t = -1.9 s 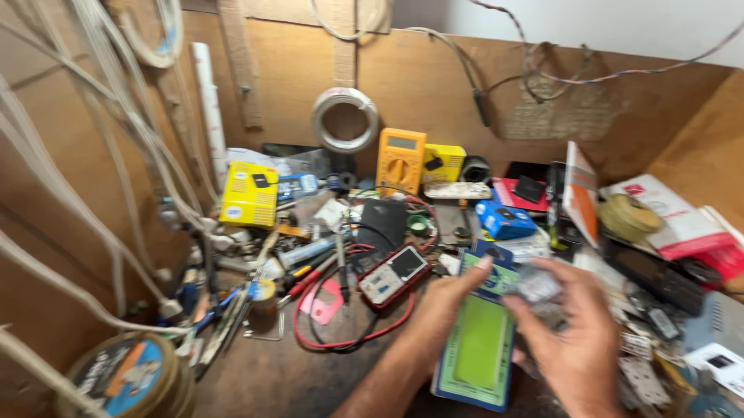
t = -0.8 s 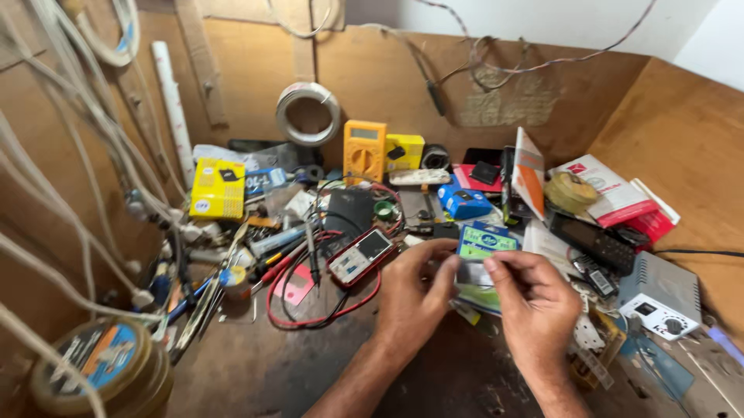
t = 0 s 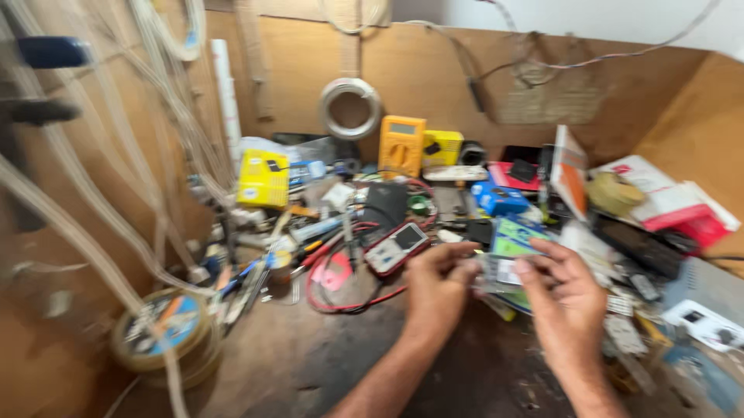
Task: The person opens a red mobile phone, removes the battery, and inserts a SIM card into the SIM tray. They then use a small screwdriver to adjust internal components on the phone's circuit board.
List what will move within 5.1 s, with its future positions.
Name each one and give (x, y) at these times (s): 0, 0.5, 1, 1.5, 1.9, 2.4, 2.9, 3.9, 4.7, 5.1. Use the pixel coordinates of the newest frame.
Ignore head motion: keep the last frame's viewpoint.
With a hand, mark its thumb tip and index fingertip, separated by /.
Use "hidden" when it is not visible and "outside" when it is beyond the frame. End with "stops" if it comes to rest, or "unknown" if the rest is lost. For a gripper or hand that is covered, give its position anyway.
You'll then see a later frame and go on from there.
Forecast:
red mobile phone: (396, 248) (396, 248) (396, 248) (396, 248) (396, 248) (396, 248) (411, 236) (423, 227) stops
black phone battery with white label: (502, 272) (516, 272) (502, 258) (479, 265) (473, 252) (468, 246) (490, 242) (462, 229) (467, 228) (471, 229)
clear plastic battery sleeve: (493, 272) (506, 275) (493, 264) (538, 250) (549, 252) (568, 258) hidden hidden hidden hidden
left hand: (475, 264)/(477, 246) (487, 275)/(489, 258) (478, 269)/(484, 253) (472, 268)/(482, 251) (466, 253)/(466, 232) (419, 241)/(409, 208) (414, 257)/(406, 213) (440, 241)/(414, 197) (439, 247)/(417, 201) (437, 249)/(417, 205)
right hand: (523, 265)/(532, 243) (532, 260)/(531, 248) (524, 247)/(526, 245) (567, 233)/(572, 233) (523, 249)/(543, 232) (473, 243)/(471, 247) (497, 237)/(490, 239) (431, 222)/(434, 221) (436, 212)/(442, 207) (455, 209)/(445, 215)

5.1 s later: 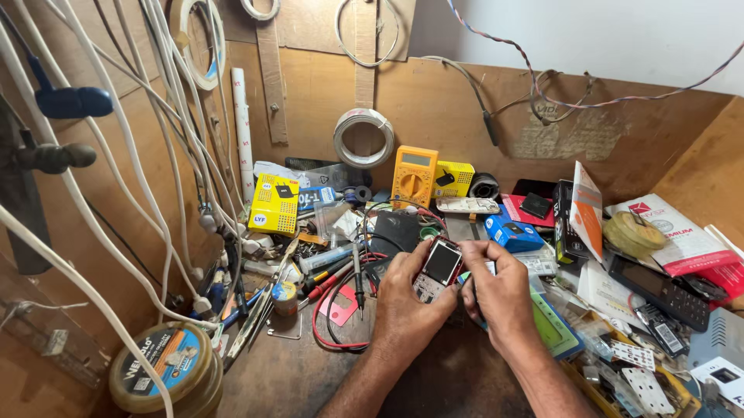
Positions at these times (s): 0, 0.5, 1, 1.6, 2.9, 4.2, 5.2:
red mobile phone: (436, 272) (444, 284) (446, 288) (448, 289) (444, 286) (430, 245) (413, 251)
black phone battery with white label: (485, 269) (482, 271) (486, 271) (480, 276) (490, 275) (485, 285) (469, 266)
left hand: (449, 290)/(429, 243) (436, 265)/(442, 259) (437, 270)/(447, 260) (432, 270)/(446, 265) (432, 267)/(442, 257) (423, 263)/(422, 239) (393, 249)/(417, 240)
right hand: (468, 248)/(457, 254) (452, 260)/(457, 249) (461, 251)/(457, 255) (441, 262)/(452, 253) (466, 254)/(462, 253) (487, 248)/(478, 249) (460, 258)/(456, 247)

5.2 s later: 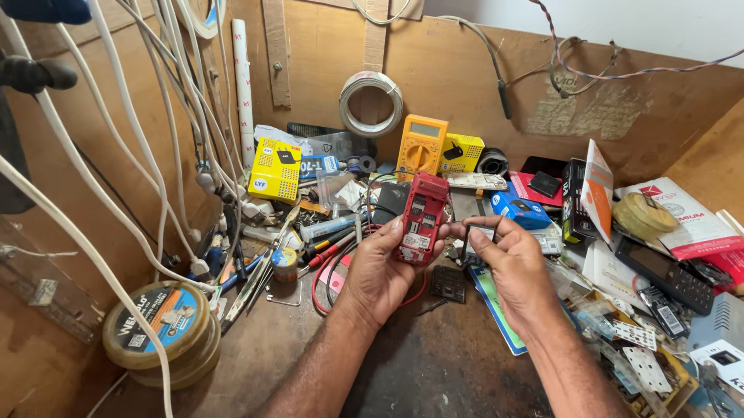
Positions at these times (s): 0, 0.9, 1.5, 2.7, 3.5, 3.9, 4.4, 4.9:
red mobile phone: (423, 218) (429, 227) (435, 231) (439, 234) (438, 236) (426, 237) (421, 236) (425, 241)
black phone battery with white label: (478, 239) (469, 235) (454, 237) (438, 247) (434, 246) (423, 242) (423, 244) (429, 247)
left hand: (400, 218)/(425, 210) (406, 222)/(430, 219) (412, 227)/(436, 224) (417, 229)/(441, 229) (415, 231)/(437, 229) (402, 231)/(421, 224) (408, 230)/(427, 223) (412, 230)/(433, 233)
right hand: (469, 231)/(465, 219) (482, 229)/(478, 217) (469, 231)/(460, 231) (454, 240)/(451, 232) (448, 239)/(450, 228) (428, 247)/(433, 223) (413, 287)/(425, 227) (418, 288)/(430, 231)

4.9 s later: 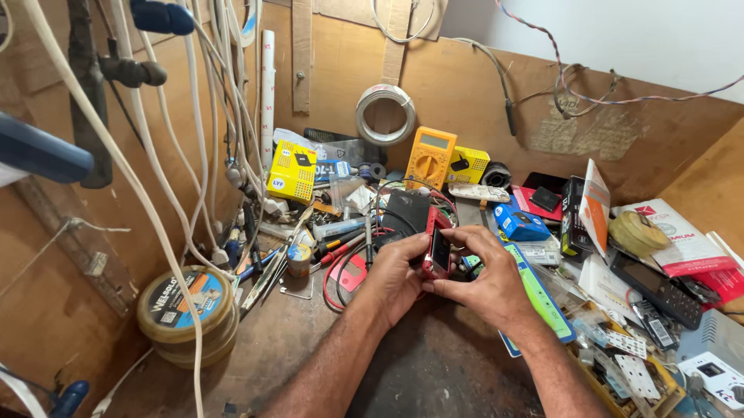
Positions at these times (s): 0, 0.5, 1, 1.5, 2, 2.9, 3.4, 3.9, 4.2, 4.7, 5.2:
red mobile phone: (437, 244) (477, 223) (469, 231) (465, 237) (465, 236) (463, 238) (461, 238) (460, 239) (460, 239) (474, 234) (501, 226)
left hand: (425, 233)/(444, 237) (419, 217)/(442, 228) (414, 210)/(415, 200) (460, 222)/(466, 221) (462, 228)/(470, 225) (460, 226)/(465, 224) (458, 225)/(466, 223) (458, 225)/(465, 223) (457, 225)/(464, 223) (434, 188)/(446, 202) (427, 191)/(434, 207)
right hand: (429, 288)/(443, 234) (502, 239)/(481, 223) (511, 232)/(472, 222) (506, 234)/(465, 228) (505, 230)/(464, 227) (501, 230)/(461, 227) (498, 232)/(463, 228) (498, 234)/(462, 228) (497, 233)/(462, 228) (528, 232)/(469, 222) (565, 232)/(497, 214)

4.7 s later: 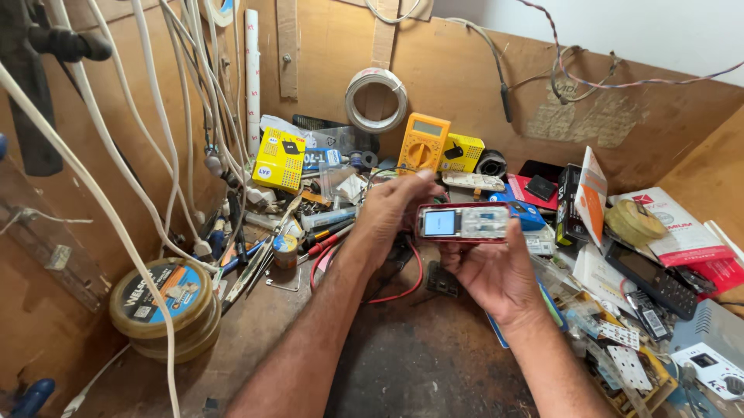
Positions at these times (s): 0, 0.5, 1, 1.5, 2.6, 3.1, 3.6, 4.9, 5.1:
red mobile phone: (464, 223) (492, 214) (494, 214) (496, 213) (493, 212) stops
left hand: (423, 175)/(435, 189) (416, 178)/(423, 195) (430, 192)/(433, 200) (432, 201)/(443, 204) (475, 228)/(450, 175) (468, 234)/(452, 181) stops
right hand: (518, 220)/(458, 210) (556, 220)/(487, 202) (550, 218)/(492, 200) (546, 215)/(497, 201) (549, 217)/(494, 200) stops

